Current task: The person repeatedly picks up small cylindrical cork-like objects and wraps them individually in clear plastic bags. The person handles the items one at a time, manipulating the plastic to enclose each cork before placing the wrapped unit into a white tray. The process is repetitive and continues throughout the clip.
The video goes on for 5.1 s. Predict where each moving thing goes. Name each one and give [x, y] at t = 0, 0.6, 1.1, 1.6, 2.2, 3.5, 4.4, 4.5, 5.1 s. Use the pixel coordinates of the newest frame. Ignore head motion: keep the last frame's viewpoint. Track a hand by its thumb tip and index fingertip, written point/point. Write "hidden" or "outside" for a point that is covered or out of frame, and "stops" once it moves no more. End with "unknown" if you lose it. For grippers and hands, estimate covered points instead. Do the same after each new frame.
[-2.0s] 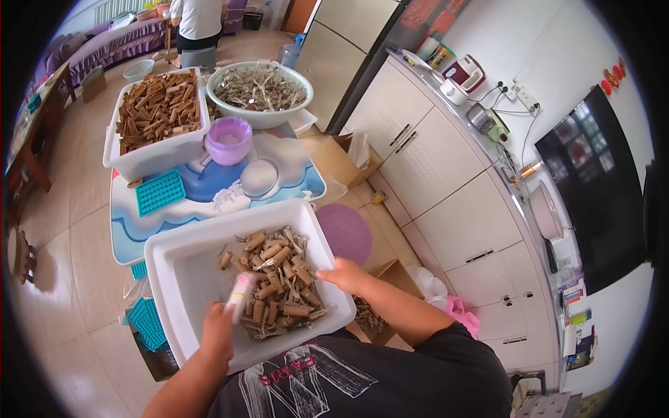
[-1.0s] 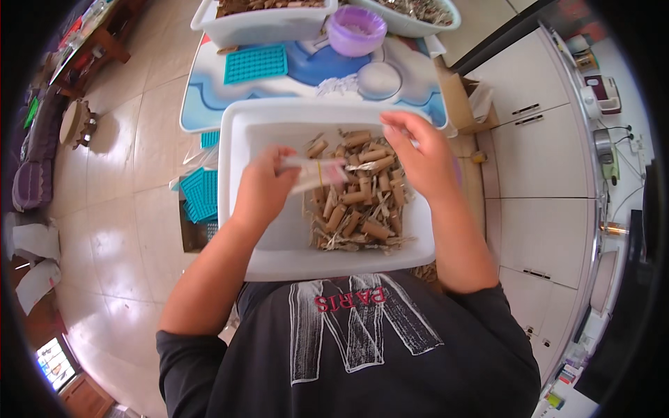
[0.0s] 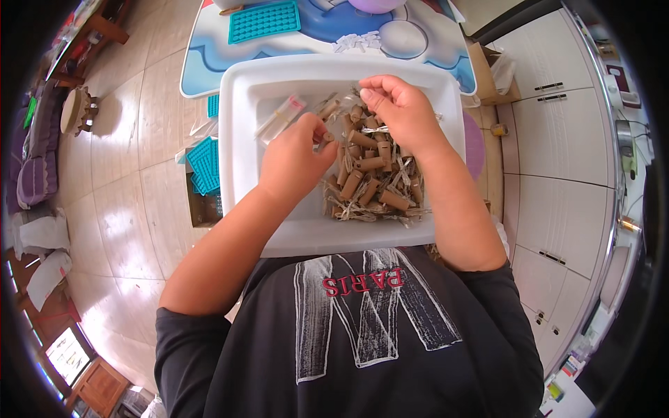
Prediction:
banded bundle of clear bags: [280, 119] [280, 119] [280, 119] [280, 119] [280, 119] [284, 103] [276, 118] stops
brown cork-like cylinder: [327, 140] [335, 150] [323, 146] [337, 143] [348, 132] [366, 102] [362, 106] [362, 106] [343, 142]
small clear plastic bag: hidden hidden hidden hidden hidden hidden [305, 166] [305, 166] [324, 148]
small bundle of beige cord: [358, 93] [351, 111] [332, 152] [341, 153] [349, 145] [360, 115] [360, 120] [360, 120] hidden
left hand: [333, 145]/[321, 135] [348, 156]/[341, 144] [318, 121]/[333, 130] [326, 122]/[337, 134] [334, 146]/[327, 124] [256, 124]/[263, 106] [304, 141]/[299, 142] [307, 142]/[302, 144] [328, 158]/[323, 150]
right hand: [364, 92]/[362, 88] [371, 99]/[366, 104] [349, 140]/[349, 142] [356, 136]/[349, 131] [362, 136]/[357, 119] [381, 106]/[376, 97] [373, 116]/[374, 100] [372, 116]/[374, 100] [357, 145]/[353, 129]

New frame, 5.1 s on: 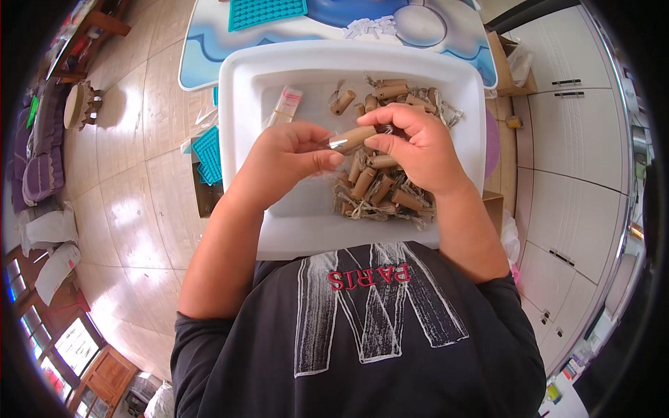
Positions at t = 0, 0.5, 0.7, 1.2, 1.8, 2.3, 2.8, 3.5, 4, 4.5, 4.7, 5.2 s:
brown cork-like cylinder: [354, 138] [353, 136] [355, 138] [342, 144] [334, 148] [335, 145] [348, 147] [359, 125] [341, 141] [340, 156] [338, 154] [351, 162]
small clear plastic bag: [334, 144] [341, 150] [342, 151] [343, 148] [341, 146] [343, 142] [349, 145] [360, 129] [345, 143] [344, 156] [344, 154] [354, 161]
left hand: [339, 155]/[333, 146] [346, 148]/[343, 148] [345, 146]/[344, 145] [333, 124]/[342, 123] [338, 135]/[344, 121] [342, 142]/[332, 117] [337, 131]/[336, 121] [335, 142]/[338, 142] [337, 130]/[343, 126] [336, 128]/[341, 127] [333, 127]/[340, 123] [348, 140]/[354, 131]
right hand: [370, 141]/[366, 124] [369, 129]/[369, 111] [373, 123]/[370, 118] [361, 140]/[360, 121] [357, 142]/[359, 129] [355, 138]/[355, 117] [363, 132]/[363, 128] [379, 114]/[372, 111] [360, 132]/[354, 126] [356, 147]/[355, 140] [369, 123]/[372, 116] [379, 100]/[380, 103]

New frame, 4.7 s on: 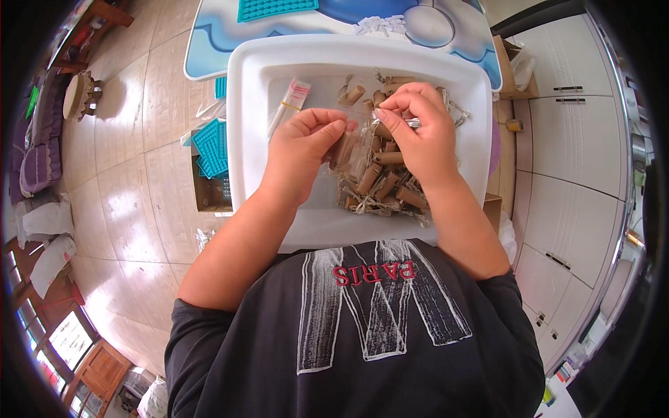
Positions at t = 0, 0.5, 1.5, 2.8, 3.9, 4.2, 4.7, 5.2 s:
brown cork-like cylinder: [343, 149] [356, 158] [352, 150] [302, 157] stops
brown cork-like cylinder: hidden hidden hidden [386, 131] [386, 131] [359, 108] [365, 122] [364, 104]
small clear plastic bag: [349, 149] [359, 157] [352, 150] [308, 157] stops
small bundle of beige cord: hidden hidden hidden [349, 80] [391, 81] [380, 131] [359, 139] [378, 112]
left hand: [342, 121]/[348, 118] [357, 135]/[362, 127] [335, 119]/[340, 117] [338, 89]/[334, 80] [379, 140]/[381, 121] [354, 105]/[359, 94] [357, 102]/[371, 113] [365, 111]/[367, 90]
right hand: [378, 119]/[382, 112] [389, 97]/[390, 100] [374, 120]/[370, 120] [422, 90]/[405, 78] [426, 89]/[416, 87] [395, 128]/[395, 125] [378, 126]/[375, 110] [383, 114]/[380, 98]

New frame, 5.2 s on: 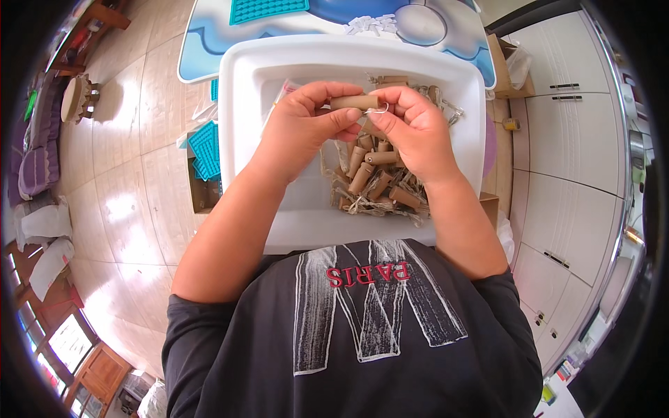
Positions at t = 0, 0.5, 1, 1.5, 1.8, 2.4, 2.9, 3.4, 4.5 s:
banded bundle of clear bags: [282, 96] [295, 96] [303, 101] [324, 85] [315, 88] stops
brown cork-like cylinder: [354, 103] [372, 95] [377, 91] [377, 89] [377, 90] [378, 93] [369, 105] [378, 93] [343, 124]
small clear plastic bag: hidden hidden hidden hidden hidden [340, 120] [332, 109] [352, 126] [340, 137]
left hand: [354, 110]/[357, 90] [286, 97]/[279, 92] [285, 103]/[283, 99] [307, 80]/[302, 73] [287, 95]/[275, 96] [330, 110]/[318, 115] [341, 118]/[335, 105] [327, 112]/[323, 115] [348, 130]/[347, 124]
right hand: [373, 113]/[370, 97] [381, 101]/[380, 91] [390, 97]/[386, 86] [389, 95]/[387, 84] [389, 95]/[387, 83] [388, 105]/[392, 87] [382, 113]/[381, 92] [388, 105]/[389, 86] [369, 126]/[366, 121]

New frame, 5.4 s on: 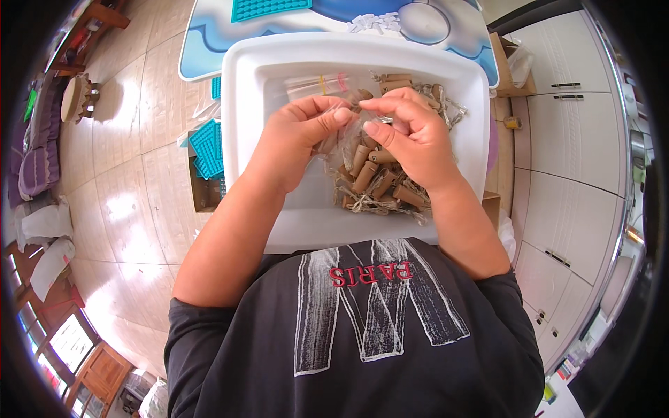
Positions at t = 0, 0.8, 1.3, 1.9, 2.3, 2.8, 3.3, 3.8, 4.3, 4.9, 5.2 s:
brown cork-like cylinder: [330, 137] [331, 138] [336, 140] [358, 150] [349, 139] [351, 141] [357, 135] [346, 144] [323, 166] [300, 188] [300, 188]
small clear plastic bag: [339, 136] [339, 138] [340, 138] [360, 149] [350, 138] [352, 140] [359, 134] [347, 144] [324, 166] [300, 189] [300, 189]
small bundle of beige cord: hidden hidden hidden hidden hidden hidden hidden hidden hidden [376, 65] [387, 79]
left hand: [343, 111]/[347, 108] [345, 112]/[347, 109] [336, 109]/[342, 107] [361, 127]/[368, 124] [333, 108]/[335, 107] [335, 108]/[334, 111] [330, 108]/[332, 107] [327, 113]/[325, 111] [341, 133]/[348, 109] [359, 100]/[361, 88] [355, 102]/[358, 95]
right hand: [370, 128]/[367, 116] [368, 119]/[368, 111] [378, 111]/[374, 101] [384, 99]/[383, 104] [391, 99]/[384, 104] [373, 112]/[370, 114] [379, 106]/[376, 108] [375, 100]/[370, 110] [421, 78]/[406, 86] [419, 75]/[402, 84] [414, 80]/[404, 93]

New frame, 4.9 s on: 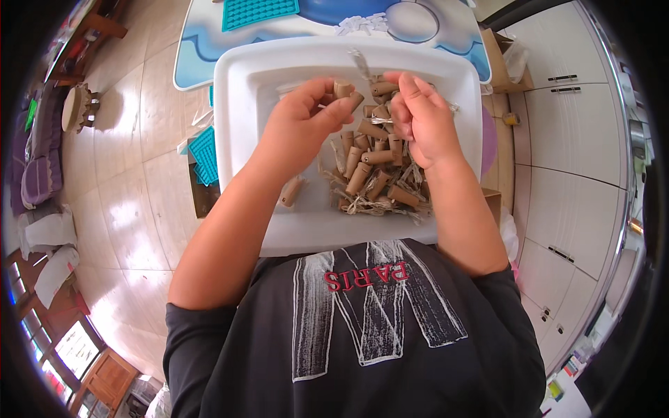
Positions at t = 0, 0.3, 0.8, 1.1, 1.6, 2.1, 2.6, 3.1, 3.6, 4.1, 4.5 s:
banded bundle of clear bags: [296, 88] [296, 88] [296, 88] [296, 88] [296, 88] [309, 90] [328, 88] stops
brown cork-like cylinder: [343, 95] [338, 102] [331, 101] [353, 112] [357, 106] [376, 81] [376, 82] [372, 88] [356, 110] [350, 116] [348, 131]
small clear plastic bag: hidden hidden hidden hidden hidden hidden hidden [328, 120] [327, 117] [334, 119] [336, 143]
small bundle of beige cord: [363, 67] [373, 80] [370, 125] [351, 131] [359, 119] [363, 97] [363, 98] [361, 102] [358, 122] hidden hidden
left hand: [347, 103]/[349, 91] [342, 105]/[346, 97] [335, 100]/[336, 95] [349, 109]/[352, 109] [343, 110]/[348, 93] [290, 96]/[276, 89] [287, 89]/[285, 82] [320, 111]/[316, 115] [330, 118]/[324, 108] [338, 127]/[333, 111] [345, 132]/[344, 122]
right hand: [406, 74]/[390, 84] [401, 79]/[392, 93] [373, 118]/[374, 118] [367, 117]/[366, 104] [371, 113]/[370, 99] [389, 91]/[389, 79] [388, 92]/[391, 77] [387, 99]/[392, 82] [374, 117]/[371, 99] [365, 122]/[362, 108] [359, 137]/[352, 122]

